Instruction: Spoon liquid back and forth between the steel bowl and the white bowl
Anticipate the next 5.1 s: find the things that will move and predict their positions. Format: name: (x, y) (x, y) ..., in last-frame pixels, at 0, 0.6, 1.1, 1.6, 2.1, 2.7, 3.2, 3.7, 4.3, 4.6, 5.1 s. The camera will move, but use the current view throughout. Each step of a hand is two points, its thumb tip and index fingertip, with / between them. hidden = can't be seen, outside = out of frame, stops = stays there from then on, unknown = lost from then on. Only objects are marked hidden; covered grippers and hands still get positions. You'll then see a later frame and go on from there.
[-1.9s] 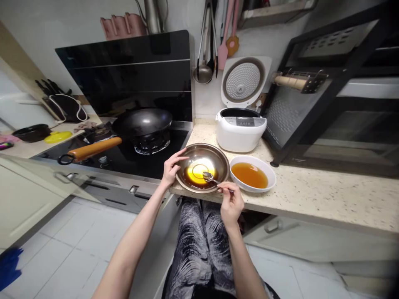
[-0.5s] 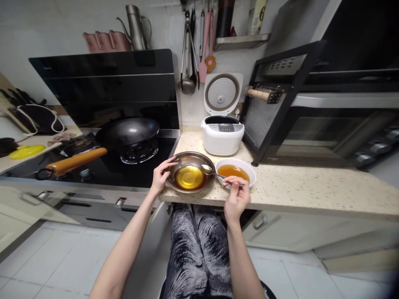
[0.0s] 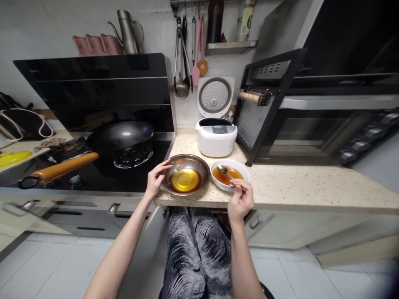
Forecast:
metal spoon: (229, 175) (228, 176) (203, 183) (198, 187) (196, 187) (195, 187) (197, 184) (206, 177) (228, 178) stops
right hand: (239, 185)/(234, 185) (228, 191)/(221, 189) (217, 192)/(212, 193) (213, 192)/(208, 196) (212, 192)/(207, 196) (211, 192)/(205, 195) (216, 189)/(211, 193) (227, 186)/(221, 188) (244, 188)/(239, 188) (234, 192)/(228, 190) (233, 194)/(227, 192)

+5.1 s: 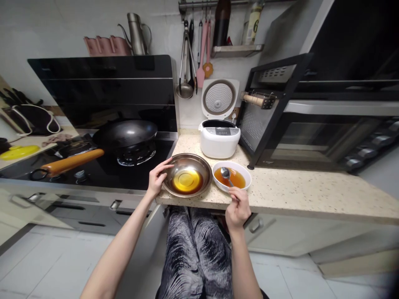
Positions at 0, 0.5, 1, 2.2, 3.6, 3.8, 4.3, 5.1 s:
metal spoon: (229, 179) (202, 185) (198, 188) (198, 186) (225, 178) (225, 179) (206, 184) (199, 186)
right hand: (234, 196)/(228, 194) (215, 195)/(210, 196) (210, 193)/(205, 196) (217, 192)/(211, 194) (223, 196)/(216, 193) (224, 195)/(217, 193) (221, 196)/(215, 197) (212, 192)/(207, 193)

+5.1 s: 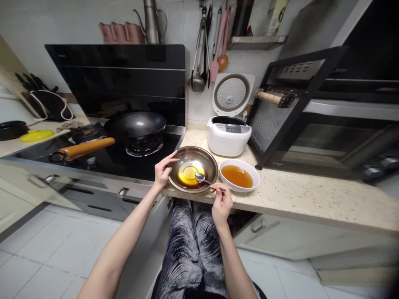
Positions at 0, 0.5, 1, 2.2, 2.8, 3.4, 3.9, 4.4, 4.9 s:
metal spoon: (206, 181) (206, 181) (208, 180) (239, 177) (235, 177) (210, 180) stops
right hand: (219, 188)/(213, 189) (220, 188)/(214, 189) (226, 187)/(220, 188) (251, 191)/(244, 190) (236, 193)/(229, 190) (225, 188)/(218, 189) (220, 186)/(214, 187) (221, 186)/(214, 187) (226, 186)/(220, 188)

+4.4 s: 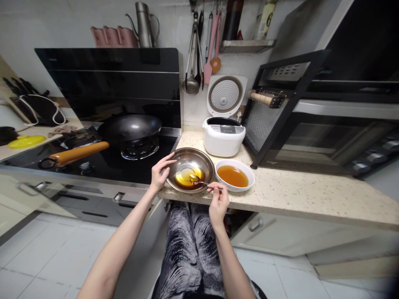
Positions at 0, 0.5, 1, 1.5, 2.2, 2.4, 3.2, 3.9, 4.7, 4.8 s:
metal spoon: (201, 182) (204, 180) (214, 176) (231, 176) (228, 176) (228, 176) (204, 181) stops
right hand: (217, 186)/(211, 188) (222, 187)/(216, 188) (234, 185)/(228, 187) (250, 186)/(244, 187) (230, 191)/(223, 188) (229, 191)/(222, 188) (218, 188)/(212, 190) stops

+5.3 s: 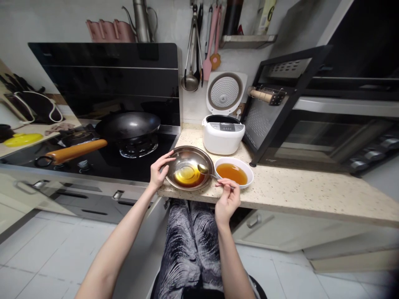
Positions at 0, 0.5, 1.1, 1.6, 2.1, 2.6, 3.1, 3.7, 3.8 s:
metal spoon: (211, 174) (229, 174) (226, 173) (219, 175) (202, 180) stops
right hand: (228, 184)/(222, 185) (244, 186)/(238, 185) (224, 189)/(217, 187) (233, 192)/(227, 190) (213, 188)/(207, 189) (211, 187)/(205, 189) (212, 187)/(206, 189) (218, 187)/(212, 189) (219, 188)/(213, 189)

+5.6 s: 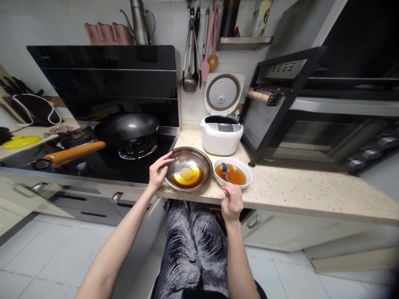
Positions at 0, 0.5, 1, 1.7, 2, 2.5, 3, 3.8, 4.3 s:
metal spoon: (226, 174) (211, 179) (203, 181) (202, 181) (202, 182) (199, 182) (198, 182) (218, 177) (230, 176)
right hand: (226, 190)/(220, 188) (226, 190)/(220, 190) (215, 187)/(209, 189) (213, 187)/(207, 188) (212, 187)/(207, 188) (211, 188)/(205, 189) (214, 188)/(208, 191) (238, 187)/(232, 188) (247, 187)/(241, 187)

